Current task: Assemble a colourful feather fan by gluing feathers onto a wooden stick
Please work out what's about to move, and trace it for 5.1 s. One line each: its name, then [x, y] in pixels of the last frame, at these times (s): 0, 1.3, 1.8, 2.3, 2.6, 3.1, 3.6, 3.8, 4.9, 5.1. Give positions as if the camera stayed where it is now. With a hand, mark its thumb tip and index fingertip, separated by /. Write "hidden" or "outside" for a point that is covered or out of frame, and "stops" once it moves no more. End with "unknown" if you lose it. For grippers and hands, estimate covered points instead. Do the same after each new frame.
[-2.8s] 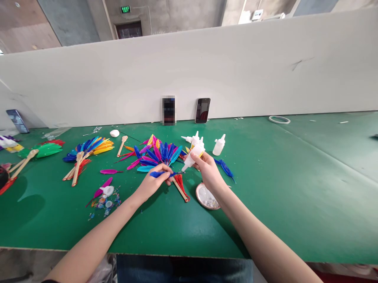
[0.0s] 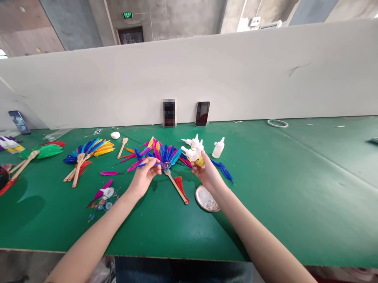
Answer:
colourful feather fan with wooden handle: [165, 161] [165, 161] [165, 161] [165, 161] [165, 161] [165, 161] [165, 161] [164, 162] [169, 144] [171, 144]
dark blue feather: [148, 164] [144, 160] [146, 162] [145, 162] [145, 161] [144, 161] [130, 159] [130, 159] [137, 157] [139, 157]
small white glue bottle: [193, 155] [174, 167] [175, 164] [186, 159] [185, 164] [188, 165] stops
left hand: [157, 158]/[158, 162] [153, 158]/[151, 157] [157, 160]/[153, 159] [157, 160]/[152, 160] [156, 160]/[153, 161] [154, 160]/[152, 164] [139, 153]/[138, 159] [141, 154]/[139, 159] [147, 162]/[148, 166] [144, 160]/[147, 168]
right hand: [200, 149]/[192, 155] [172, 177]/[171, 168] [172, 174]/[172, 166] [180, 164]/[182, 157] [181, 170]/[183, 162] [179, 164]/[187, 148] [169, 175]/[167, 175] [170, 184]/[169, 180] [172, 168]/[173, 165] [173, 168]/[175, 168]

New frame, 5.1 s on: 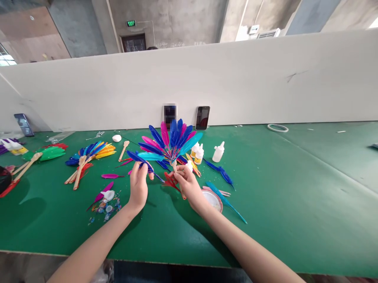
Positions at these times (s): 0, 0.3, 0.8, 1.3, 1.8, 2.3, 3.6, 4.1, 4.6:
colourful feather fan with wooden handle: [171, 148] [173, 148] [177, 148] [176, 148] [171, 153] [169, 155] [167, 158] stops
dark blue feather: [141, 160] [156, 164] [163, 168] [160, 171] [139, 159] [137, 144] [147, 153] stops
left hand: [145, 163]/[148, 171] [160, 168]/[162, 176] [170, 172]/[168, 179] [163, 178]/[162, 183] [148, 160]/[147, 158] [142, 143]/[142, 141] [149, 151]/[148, 149] [146, 148]/[144, 150] [148, 149]/[145, 150]
right hand: [174, 171]/[176, 171] [173, 171]/[176, 171] [173, 171]/[176, 170] [173, 172]/[177, 169] [171, 176]/[174, 171] [172, 180]/[173, 173] [172, 184]/[171, 177] stops

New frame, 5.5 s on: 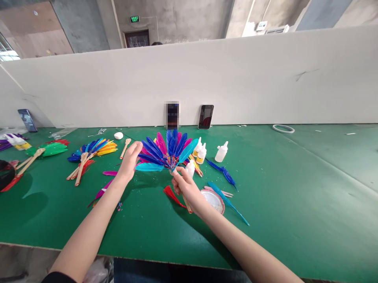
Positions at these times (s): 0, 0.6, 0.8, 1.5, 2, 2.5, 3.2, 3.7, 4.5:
left hand: [143, 142]/[145, 148] [151, 147]/[149, 150] [151, 147]/[148, 151] [157, 153]/[156, 152] stops
right hand: [172, 170]/[173, 174] [173, 171]/[179, 178] stops

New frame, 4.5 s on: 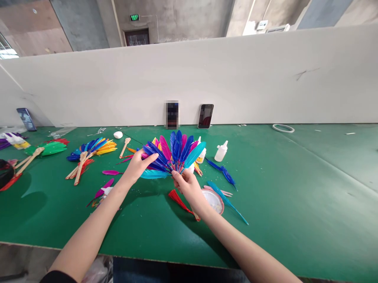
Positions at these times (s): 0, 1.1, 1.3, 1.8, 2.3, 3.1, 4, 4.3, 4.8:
colourful feather fan with wooden handle: [174, 159] [172, 159] [167, 162] [162, 165] [162, 167] [162, 167] [163, 166] [162, 165] [170, 161]
left hand: [159, 153]/[157, 154] [156, 150]/[154, 150] [146, 140]/[144, 141] [165, 144]/[162, 146] [165, 145]/[161, 148] [165, 145]/[158, 149] [166, 144]/[161, 146] [165, 143]/[161, 144] [146, 134]/[145, 138]
right hand: [172, 170]/[177, 180] [169, 173]/[169, 176] [169, 171]/[172, 183] [167, 173]/[170, 187] [166, 175]/[171, 188] [166, 174]/[171, 188] [166, 174]/[172, 187] [163, 180]/[169, 186] [168, 175]/[170, 178]

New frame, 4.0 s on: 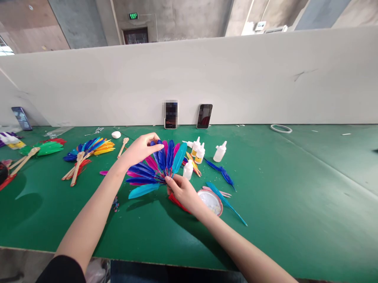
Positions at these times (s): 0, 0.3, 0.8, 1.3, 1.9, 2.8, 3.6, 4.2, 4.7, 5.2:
colourful feather fan with wooden handle: [161, 167] [160, 167] [168, 162] [172, 159] [172, 159] [172, 159] [177, 150] [171, 147] [161, 142] [162, 141]
left hand: [164, 145]/[159, 147] [163, 144]/[159, 145] [144, 135]/[143, 138] [153, 148]/[146, 153] [152, 149]/[146, 155] [152, 149]/[145, 155] [160, 163]/[153, 162] [174, 170]/[175, 169] [166, 164]/[165, 165] [159, 157]/[160, 163]
right hand: [165, 175]/[170, 189] [162, 181]/[168, 188] [166, 176]/[169, 179] [171, 169]/[175, 180] [171, 169]/[176, 181] [173, 167]/[175, 182] [178, 174]/[173, 171] [174, 176]/[179, 171] [166, 182]/[165, 174] [163, 182]/[162, 183]

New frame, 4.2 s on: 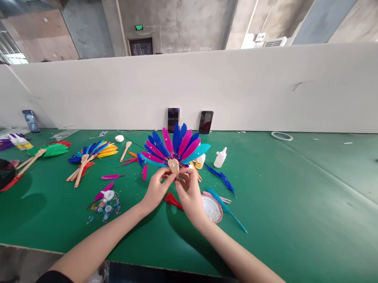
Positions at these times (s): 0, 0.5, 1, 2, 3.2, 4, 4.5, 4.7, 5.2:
colourful feather fan with wooden handle: [174, 152] [164, 147] [165, 145] [164, 145] [149, 158] [160, 193] [162, 195] stops
small white glue bottle: [191, 167] [191, 167] [191, 167] [191, 167] [191, 167] [191, 172] [198, 171] stops
left hand: [176, 173]/[176, 173] [169, 167]/[167, 169] [162, 161]/[163, 166] [170, 169]/[170, 173] [159, 178]/[162, 184] [169, 217]/[170, 225] [171, 221]/[172, 223] [163, 180]/[165, 185] [160, 166]/[164, 168]
right hand: [176, 180]/[180, 174] [168, 185]/[167, 177] [165, 185]/[164, 186] [163, 186]/[165, 188] [165, 186]/[172, 193] [188, 176]/[191, 176] [194, 175]/[198, 176] stops

